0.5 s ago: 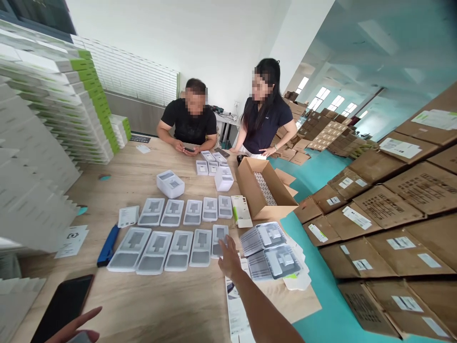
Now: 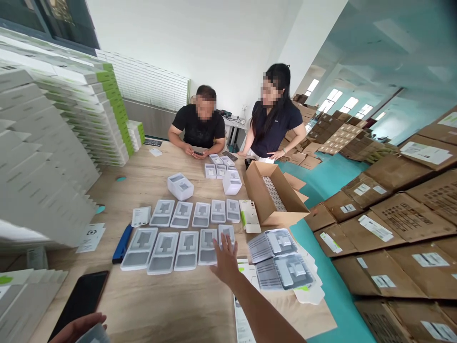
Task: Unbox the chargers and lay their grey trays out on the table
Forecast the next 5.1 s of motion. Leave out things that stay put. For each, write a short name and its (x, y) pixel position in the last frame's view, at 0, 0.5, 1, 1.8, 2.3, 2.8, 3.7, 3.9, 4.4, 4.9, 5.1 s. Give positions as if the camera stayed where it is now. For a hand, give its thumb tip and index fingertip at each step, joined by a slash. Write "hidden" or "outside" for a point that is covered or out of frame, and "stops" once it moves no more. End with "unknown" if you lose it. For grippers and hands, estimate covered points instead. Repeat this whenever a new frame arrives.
stack of nested grey trays: hidden (104, 342) (127, 324) outside (116, 341) outside outside outside outside (133, 332) (135, 332)
grey plastic tray: hidden hidden hidden hidden hidden (153, 323) (150, 324) (147, 323) (153, 309) stops
right hand: (210, 268)/(213, 241) outside (141, 304)/(141, 314) (142, 310)/(144, 308) (129, 322)/(124, 331) (166, 304)/(169, 312) (135, 321)/(137, 318) (141, 319)/(141, 319) (168, 302)/(172, 308) (142, 314)/(142, 326) (170, 306)/(169, 312)

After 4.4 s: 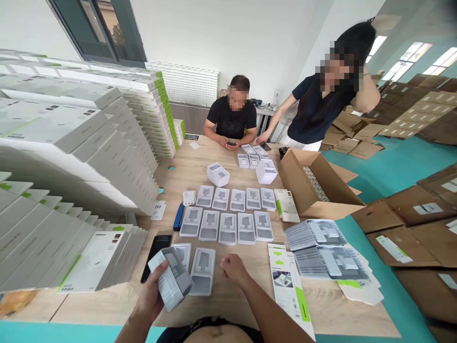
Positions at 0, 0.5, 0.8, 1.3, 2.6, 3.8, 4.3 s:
stack of nested grey trays: (171, 277) (198, 274) (198, 276) (202, 275) (218, 278) (216, 278) (229, 280)
grey plastic tray: hidden hidden (212, 269) (229, 267) stops
left hand: (172, 262)/(174, 257) (202, 255)/(192, 239) (204, 256)/(191, 241) (209, 255)/(196, 241) (226, 257)/(211, 241) (219, 251)/(222, 258) (233, 253)/(219, 241)
right hand: (216, 264)/(220, 269) (202, 264)/(203, 272) (221, 264)/(221, 268) (237, 268)/(240, 272) (254, 266)/(252, 266) (289, 271)/(283, 274) (235, 276)/(234, 283)

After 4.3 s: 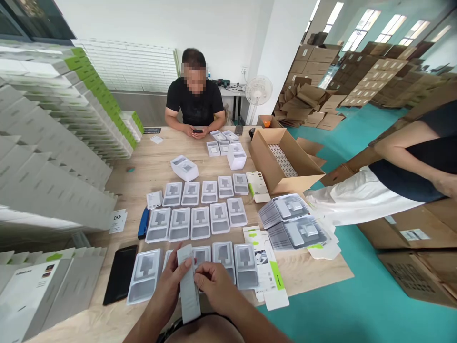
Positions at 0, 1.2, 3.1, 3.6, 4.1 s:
stack of nested grey trays: (189, 284) (186, 281) hidden hidden (113, 232)
pile of white-grey trays: (184, 168) (184, 168) (184, 168) (179, 164) (183, 153)
right hand: (194, 279)/(193, 286) (187, 268)/(191, 282) (192, 203)/(192, 197) (179, 166)/(181, 156) (133, 198)/(135, 207)

